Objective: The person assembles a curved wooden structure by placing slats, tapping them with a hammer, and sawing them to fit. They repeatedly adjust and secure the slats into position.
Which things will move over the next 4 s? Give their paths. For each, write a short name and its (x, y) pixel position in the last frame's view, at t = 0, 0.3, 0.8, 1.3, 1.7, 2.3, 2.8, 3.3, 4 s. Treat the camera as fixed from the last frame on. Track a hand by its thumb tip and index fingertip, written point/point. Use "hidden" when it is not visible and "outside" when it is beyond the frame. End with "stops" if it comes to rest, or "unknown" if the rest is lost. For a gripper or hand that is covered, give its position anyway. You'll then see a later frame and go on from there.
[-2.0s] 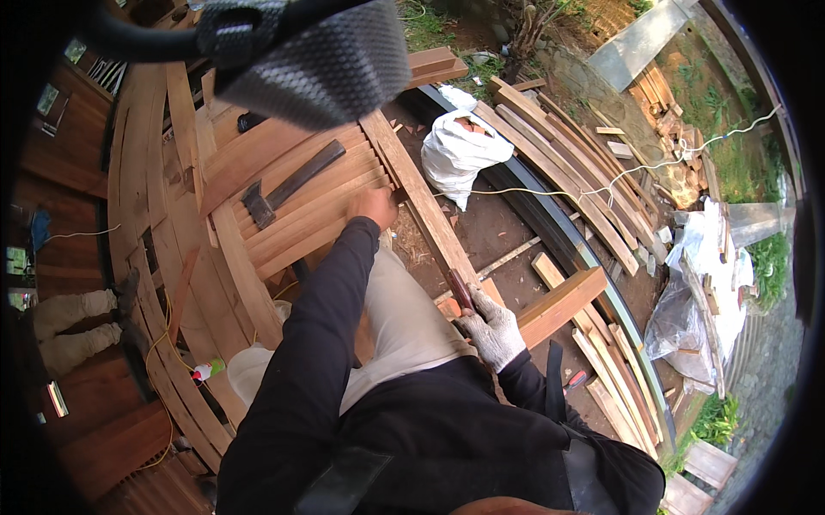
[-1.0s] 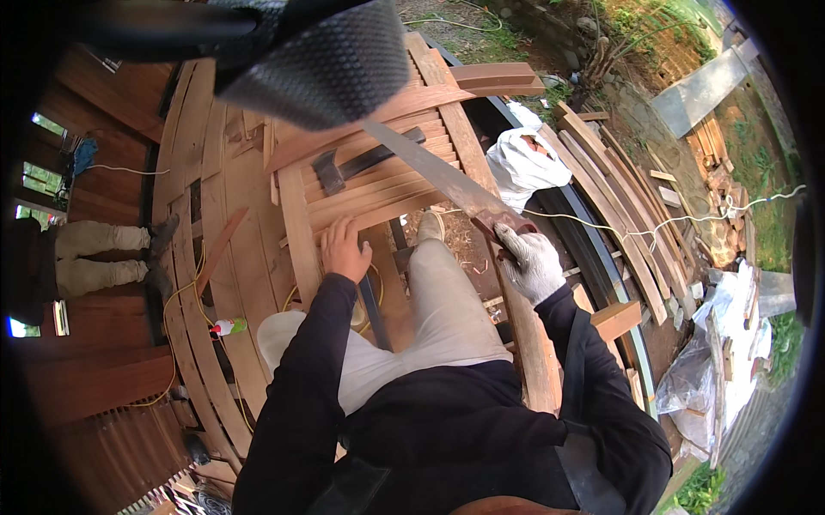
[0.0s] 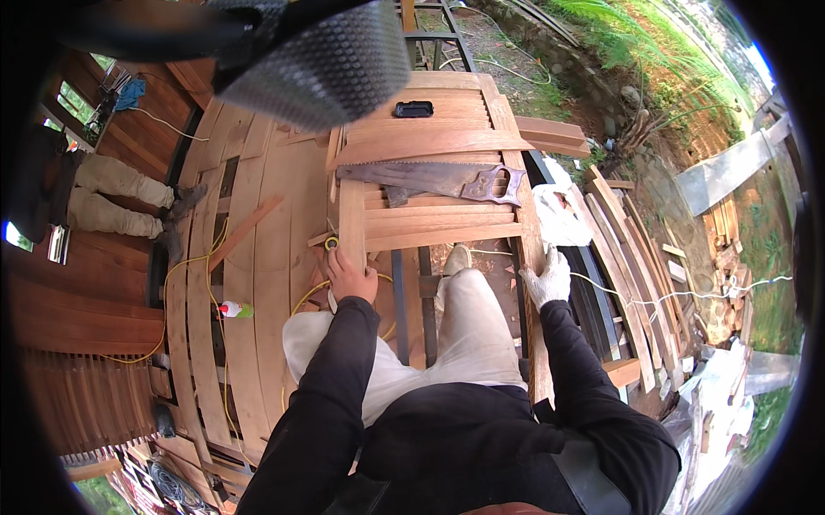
left hand: (365, 269)/(338, 245) (367, 263)/(333, 248) (361, 276)/(329, 262) (421, 262)/(416, 230) (493, 250)/(503, 230) (496, 250)/(508, 230) (498, 251)/(509, 232) (505, 257)/(512, 237) (369, 238)/(381, 244)
right hand: (525, 271)/(553, 245) (521, 285)/(552, 263) (522, 289)/(551, 270) (515, 255)/(542, 239) (510, 252)/(543, 240) (512, 252)/(541, 249) (512, 251)/(539, 251) (515, 255)/(541, 247) (483, 251)/(486, 254)

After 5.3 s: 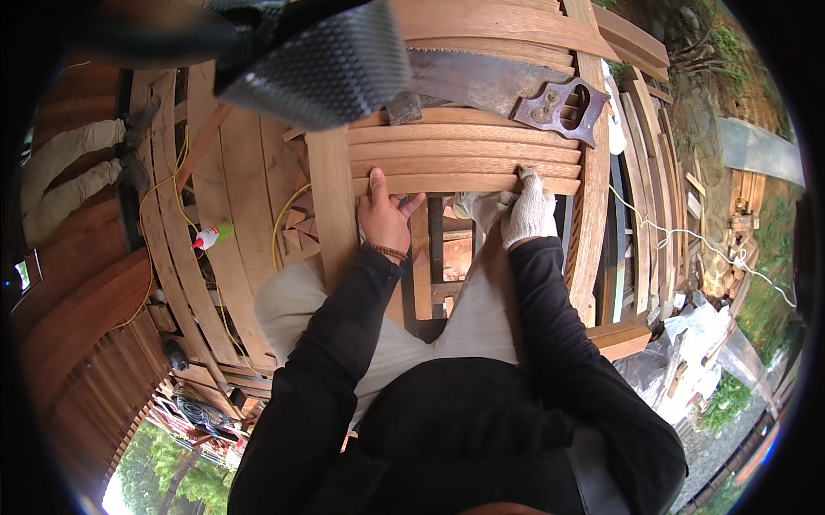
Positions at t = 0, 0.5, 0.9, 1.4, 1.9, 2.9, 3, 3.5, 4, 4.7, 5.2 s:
wooden slat: (464, 184) (462, 179) (465, 180) (465, 176) (461, 167) (454, 165) (453, 165) (466, 176) (463, 162) stops
left hand: (374, 168)/(389, 167) (372, 164)/(391, 164) (369, 171)/(383, 169) (376, 162)/(390, 162) (376, 158)/(388, 160) (371, 151)/(381, 152) (369, 161)/(379, 164) (343, 182)/(307, 169) (335, 175)/(320, 175) (347, 173)/(325, 180) (352, 170)/(325, 177)
right hand: (527, 165)/(518, 166) (530, 161)/(519, 169) (528, 167)/(518, 169) (526, 166)/(522, 169) (503, 163)/(495, 170) (486, 156)/(475, 151) (481, 158)/(469, 153) (475, 193)/(495, 154) (458, 172)/(458, 131) (454, 184)/(449, 123) (492, 67)/(493, 41)

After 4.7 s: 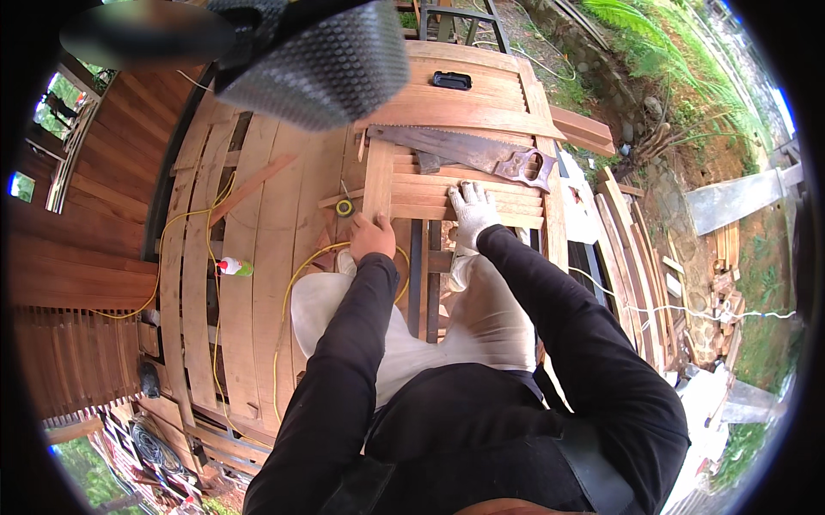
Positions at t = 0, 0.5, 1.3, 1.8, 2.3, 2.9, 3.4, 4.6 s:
wooden slat: (464, 116) (464, 116) (436, 119) (451, 123) (445, 145) (466, 298) (480, 267) (467, 232)
left hand: (381, 215)/(362, 221) (384, 214)/(363, 217) (390, 219)/(367, 223) (389, 217)/(364, 218) (387, 217)/(360, 221) (439, 243)/(428, 220) (448, 262)/(451, 257) (356, 223)/(343, 233)
right hand: (455, 232)/(454, 188) (483, 149)/(484, 134) (451, 110)/(447, 103) (461, 123)/(453, 106) (470, 157)/(457, 140) (459, 303)/(451, 282) (497, 277)/(498, 255) (480, 236)/(478, 226)

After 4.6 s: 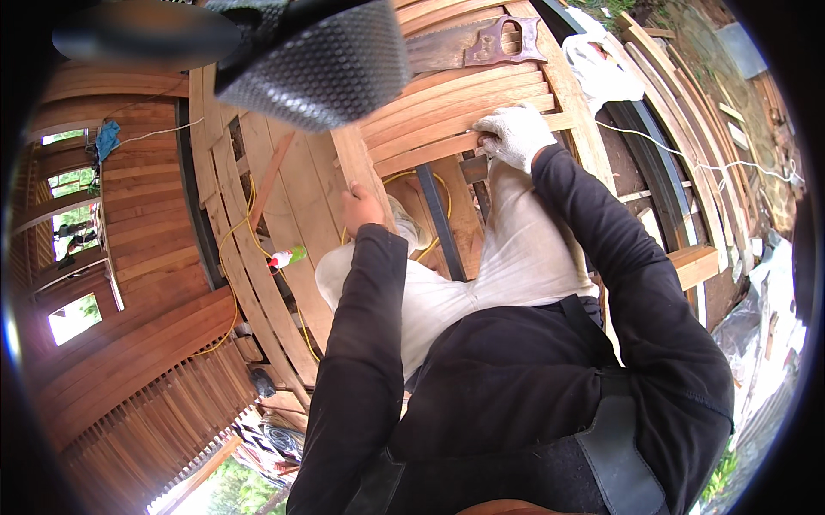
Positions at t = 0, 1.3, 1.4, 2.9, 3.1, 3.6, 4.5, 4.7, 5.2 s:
hand saw with brown handle: (449, 49) (449, 49) (449, 49) (430, 39) (423, 37) stops
hatchet with dark handle: (387, 91) (387, 91) (387, 91) (387, 91) (387, 91) (415, 65) (613, 211) (609, 196) (603, 166)
left hand: (353, 180)/(350, 192) (354, 186)/(355, 197) (354, 185)/(355, 197) (370, 180)/(369, 196) (368, 180)/(369, 196) (370, 172)/(370, 186) (458, 164)/(449, 127) (480, 155)/(471, 118) (472, 140)/(477, 119)
right hand: (485, 140)/(479, 129) (488, 142)/(481, 132) (488, 143)/(481, 132) (507, 28)/(485, 12) (500, 20)/(483, 6) (434, 72)/(416, 60) (596, 200)/(600, 182) (593, 184)/(596, 167) (586, 155)/(591, 141)

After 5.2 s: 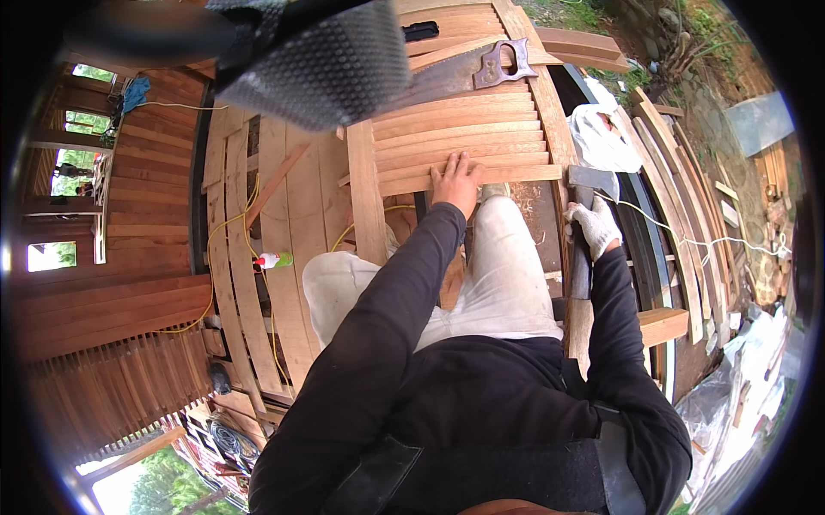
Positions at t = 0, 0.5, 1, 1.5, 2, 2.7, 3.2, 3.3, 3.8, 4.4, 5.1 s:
hand saw with brown handle: (449, 80) (449, 80) (449, 80) (449, 80) (449, 80) (449, 80) (449, 80) (449, 80) (447, 87) (524, 84) (633, 220)
hatchet with dark handle: (584, 221) (588, 219) (582, 221) (582, 225) (583, 222) (577, 233) (583, 274) (585, 267) stops
right hand: (570, 211)/(577, 200) (573, 208)/(579, 196) (572, 209)/(578, 198) (568, 216)/(579, 205) (567, 212)/(574, 194) (569, 245)/(586, 234) (573, 230)/(591, 220) (559, 177)/(572, 163) (517, 85)/(507, 71) (596, 175)/(598, 155) (611, 304)/(635, 273)

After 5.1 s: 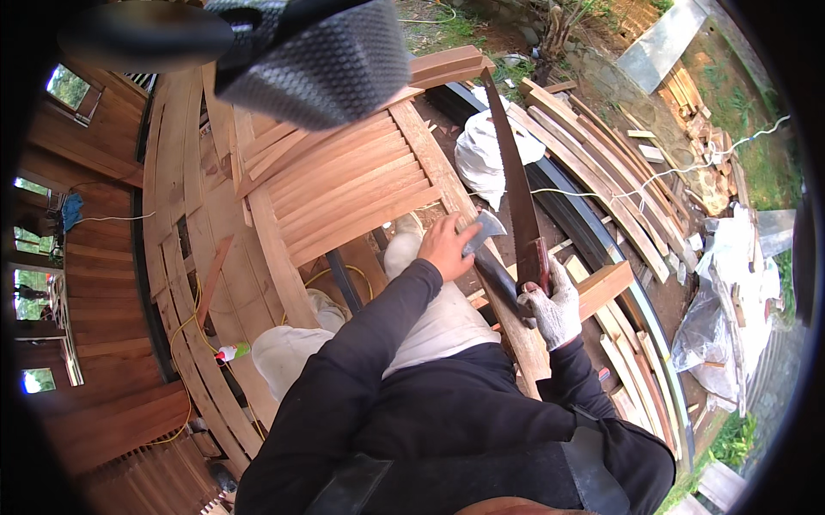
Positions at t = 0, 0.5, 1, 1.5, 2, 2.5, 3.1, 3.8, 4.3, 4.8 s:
hand saw with brown handle: (520, 206) (533, 173) (498, 179) (488, 202) (466, 219) (464, 233) (467, 244) (466, 246) (464, 238) (471, 252)
hatchet with dark handle: (495, 264) (498, 257) (409, 142) (363, 166) (357, 173) stops
left hand: (468, 252)/(475, 224) (478, 265)/(489, 247) (401, 173)/(392, 148) (368, 183)/(357, 167) (433, 187)/(423, 195) (431, 190)/(422, 201) stops
right hand: (528, 289)/(540, 251) (541, 283)/(553, 245) (525, 302)/(535, 253) (509, 297)/(517, 266) (508, 316)/(513, 283) (506, 318)/(509, 293) (505, 321)/(509, 297) (508, 327)/(508, 306) (505, 316)/(505, 299) (511, 323)/(510, 305)

